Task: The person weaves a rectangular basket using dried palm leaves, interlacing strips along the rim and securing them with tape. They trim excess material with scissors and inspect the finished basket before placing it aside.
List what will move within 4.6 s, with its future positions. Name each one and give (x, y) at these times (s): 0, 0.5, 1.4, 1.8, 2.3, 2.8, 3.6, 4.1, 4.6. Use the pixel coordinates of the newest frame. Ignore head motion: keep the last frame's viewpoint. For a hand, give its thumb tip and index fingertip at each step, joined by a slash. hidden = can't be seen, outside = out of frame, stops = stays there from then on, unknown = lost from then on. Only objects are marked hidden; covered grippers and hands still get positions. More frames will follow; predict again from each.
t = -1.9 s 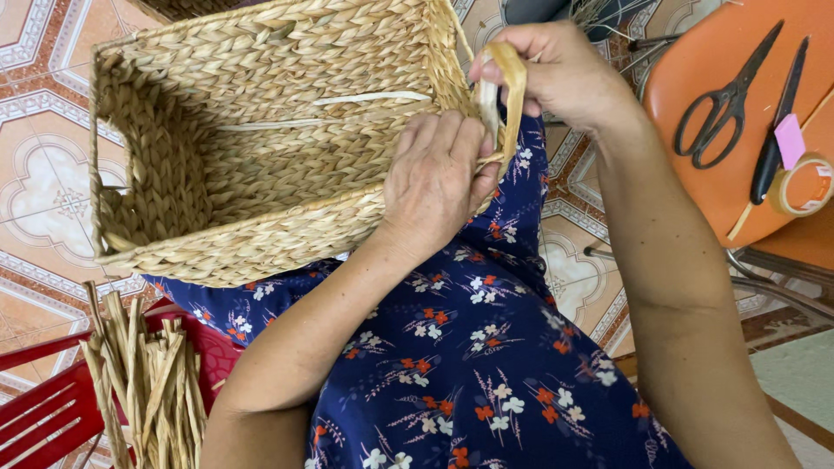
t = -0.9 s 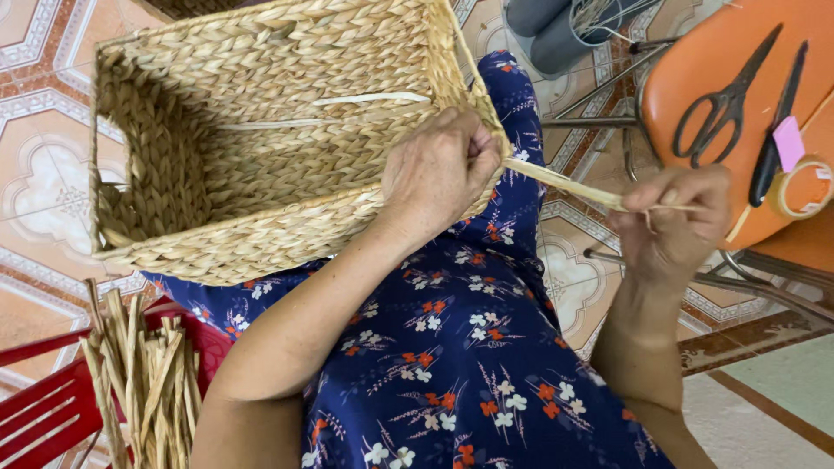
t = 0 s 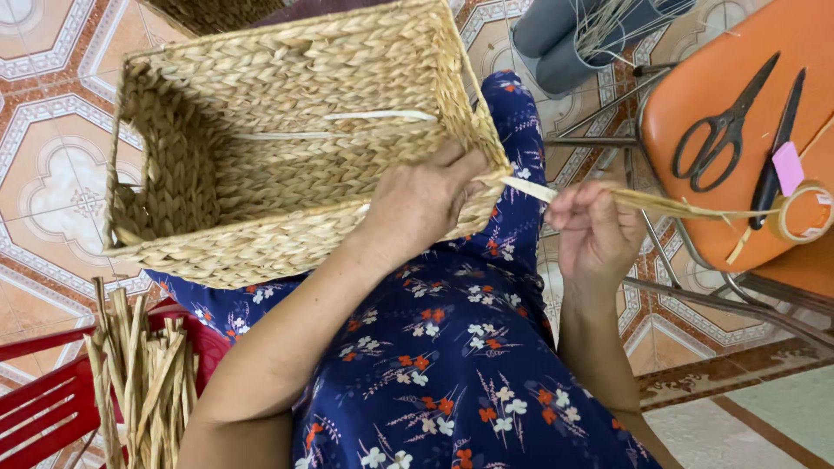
rectangular woven basket: (300, 146) (275, 157) (293, 73) (310, 119) (354, 147) (363, 141) (360, 151) (365, 148) (404, 112)
wide tan palm leaf strip: (625, 198) (536, 40) (211, 73) (260, 174) (429, 290) (402, 295) (410, 307) (405, 297) (377, 206)
left hand: (476, 185)/(479, 164) (451, 170)/(446, 155) (312, 215)/(325, 202) (342, 250)/(342, 251) (367, 291)/(352, 289) (364, 272)/(353, 271) (375, 287)/(360, 271) (351, 263)/(352, 255) (325, 172)/(329, 173)
right hand: (606, 192)/(582, 198) (518, 42)/(487, 49) (206, 98)/(188, 59) (261, 202)/(261, 198) (430, 275)/(403, 232) (420, 295)/(410, 276) (426, 322)/(421, 303) (400, 304)/(391, 275) (396, 302)/(380, 261)

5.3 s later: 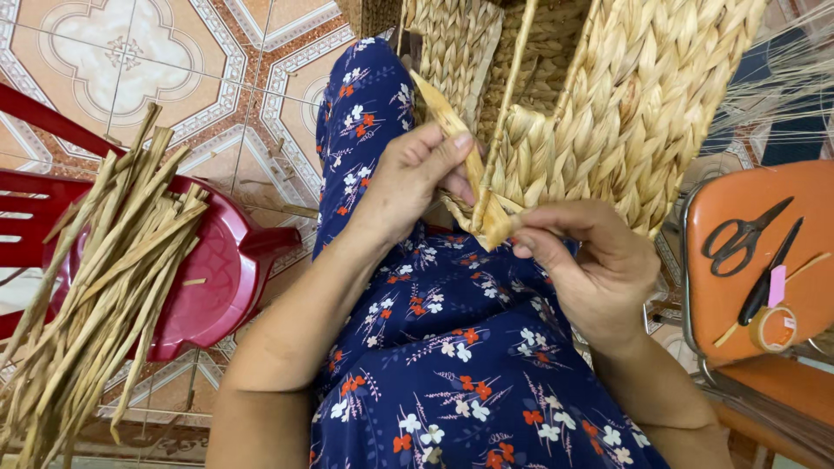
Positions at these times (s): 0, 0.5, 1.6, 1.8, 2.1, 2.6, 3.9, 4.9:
wide tan palm leaf strip: (456, 133) (459, 135) (455, 196) (458, 188) (459, 207) (485, 204) (591, 224) (557, 192)
left hand: (459, 136)/(472, 151) (450, 98)/(464, 101) (445, 185)/(450, 187) (445, 187)/(449, 185) (464, 194)/(465, 195) (474, 186)/(480, 189) (490, 232)/(489, 179) (478, 178)/(498, 165)
right hand: (529, 234)/(541, 212) (523, 243)/(529, 210) (501, 236)/(503, 198) (502, 235)/(503, 197) (503, 235)/(504, 197) (498, 208)/(507, 183) (578, 231)/(551, 213) (574, 179)/(563, 153)

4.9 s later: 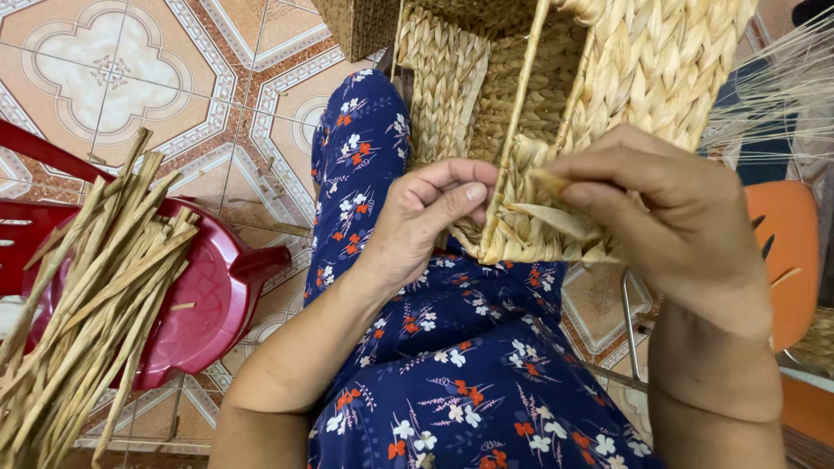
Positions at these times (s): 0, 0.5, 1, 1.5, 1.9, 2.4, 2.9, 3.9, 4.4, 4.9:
wide tan palm leaf strip: (554, 202) (512, 196) (502, 192) (506, 190) (513, 204) (501, 194) (494, 190) (472, 122) (454, 115) (419, 130)
left hand: (476, 189)/(495, 177) (486, 193)/(494, 174) (489, 194)/(498, 175) (490, 190)/(499, 174) (497, 191)/(505, 173) (496, 185)/(501, 175) (489, 185)/(493, 174) (466, 52)/(460, 52) (435, 106)/(459, 105) (406, 130)/(427, 120)
right hand: (570, 190)/(559, 165) (529, 189)/(520, 179) (510, 185)/(520, 163) (527, 192)/(525, 158) (520, 182)/(533, 170) (516, 184)/(525, 175) (518, 189)/(519, 170) (534, 217)/(533, 192) (531, 195)/(532, 176) (525, 194)/(529, 178)

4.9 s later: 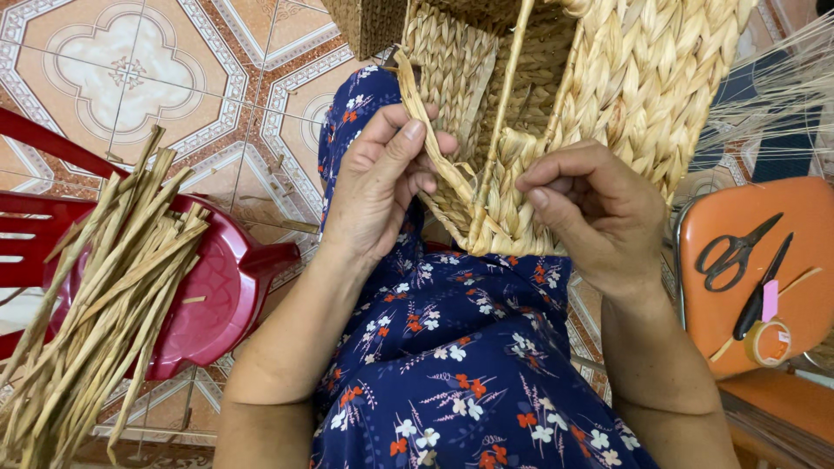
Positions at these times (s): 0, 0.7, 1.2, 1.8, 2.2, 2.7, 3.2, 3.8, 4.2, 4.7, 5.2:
rectangular woven basket: (560, 117) (563, 111) (559, 111) (558, 111) (564, 110) (568, 115) (569, 116) (566, 117) (562, 117) (555, 109) (569, 101)
wide tan palm leaf strip: (425, 130) (433, 112) (455, 111) (449, 104) (449, 104) (456, 118) (442, 95) (434, 97) (440, 98) (514, 169) (514, 169)
left hand: (412, 130)/(434, 119) (463, 164)/(472, 166) (452, 147)/(468, 143) (428, 182)/(434, 151) (460, 185)/(459, 181) (438, 145)/(450, 146) (464, 190)/(468, 191) (482, 200)/(476, 189) (453, 184)/(468, 176) (456, 205)/(467, 191) (487, 204)/(490, 177)
right hand: (534, 192)/(537, 176) (529, 205)/(530, 186) (496, 243)/(511, 205) (498, 216)/(507, 201) (510, 218)/(519, 204) (526, 211)/(532, 195) (526, 203)/(525, 185) (514, 204)/(516, 182) (552, 206)/(555, 193) (625, 166)/(703, 121) (641, 171)/(706, 125)

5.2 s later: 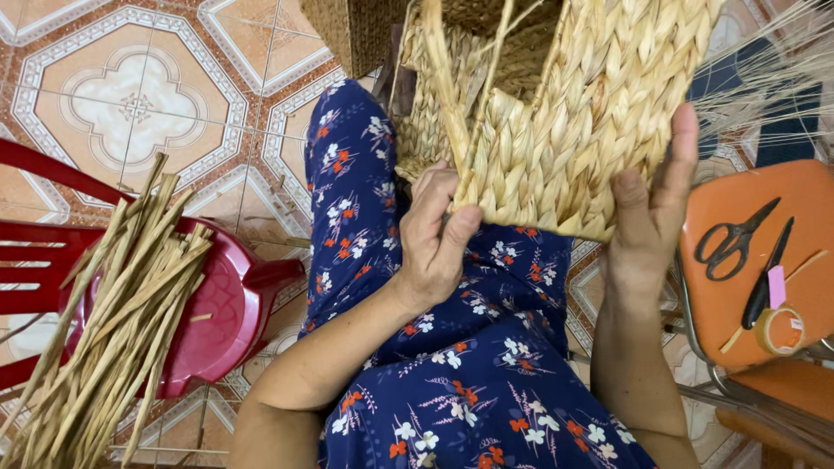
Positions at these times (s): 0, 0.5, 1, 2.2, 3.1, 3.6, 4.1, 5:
rectangular woven basket: (547, 104) (504, 95) (487, 131) (465, 147) stops
black scissors: (738, 236) (738, 236) (738, 236) hidden (557, 252) (527, 249) (596, 207) (649, 175)
wide tan palm leaf strip: (446, 85) (446, 85) (446, 85) (446, 85) (500, 186) (511, 189) (409, 193) (409, 193)
left hand: (473, 208)/(476, 182) (458, 161)/(458, 147) (404, 215)/(394, 212) (396, 208)/(395, 192) (440, 226)/(430, 214) (449, 224)/(434, 212) (342, 151)/(330, 114) (354, 134)/(308, 98)
right hand: (622, 167)/(683, 118) (515, 261)/(561, 204) (485, 302)/(477, 268) (691, 258)/(735, 223) (598, 302)/(569, 225) (559, 281)/(535, 226) (620, 247)/(595, 194) (633, 204)/(633, 182)

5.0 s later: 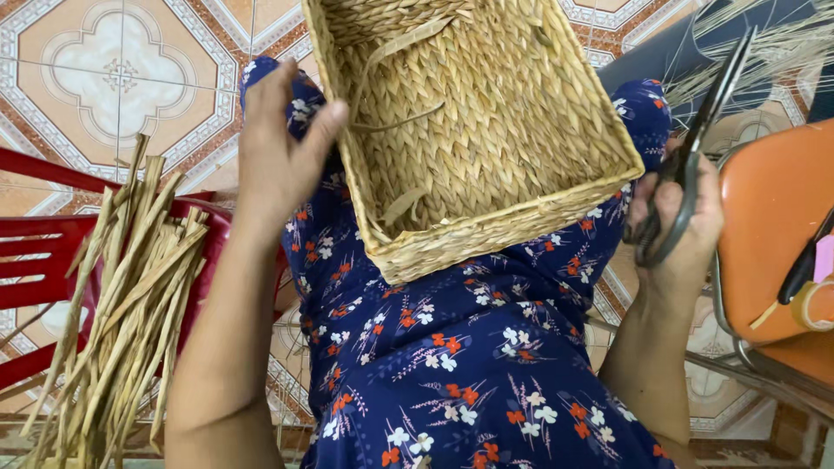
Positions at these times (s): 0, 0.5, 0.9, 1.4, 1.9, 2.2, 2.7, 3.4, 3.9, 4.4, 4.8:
rectangular woven basket: (469, 117) (480, 115) (485, 90) (479, 86) (513, 56) stops
black scissors: (688, 154) (670, 178) (629, 172) (618, 154) (657, 194) (717, 184) (828, 244) (818, 233) stops
wide tan palm leaf strip: (404, 206) (404, 206) (404, 206) (404, 206) (404, 206) (404, 206) (404, 206) hidden hidden (432, 75) hidden
long pale palm leaf strip: (397, 46) (397, 46) (397, 46) (397, 46) (474, 70) (704, 232) (673, 224) (771, 279) (779, 281) (787, 284) (770, 262)
thin palm leaf strip: (401, 121) (401, 121) (401, 121) (401, 121) (538, 103) (474, 150) (474, 150) hidden hidden (445, 115) hidden
left hand: (346, 110)/(296, 68) (346, 55)/(352, 24) (369, 26)/outside (421, 89)/(425, 43) (492, 145)/(494, 144) (592, 241)/(592, 234) (572, 238)/(574, 245) (554, 200)/(559, 193) (428, 152)/(402, 139) (420, 100)/(416, 95) (241, 61)/(176, 11)
right hand: (666, 187)/(669, 158) (623, 201)/(655, 166) (581, 182)/(621, 157) (579, 172)/(609, 149) (631, 192)/(644, 172) (679, 200)/(710, 185) (796, 251)/outside outside (786, 258)/(788, 253) (780, 276)/(784, 254) (783, 296)/(781, 255)

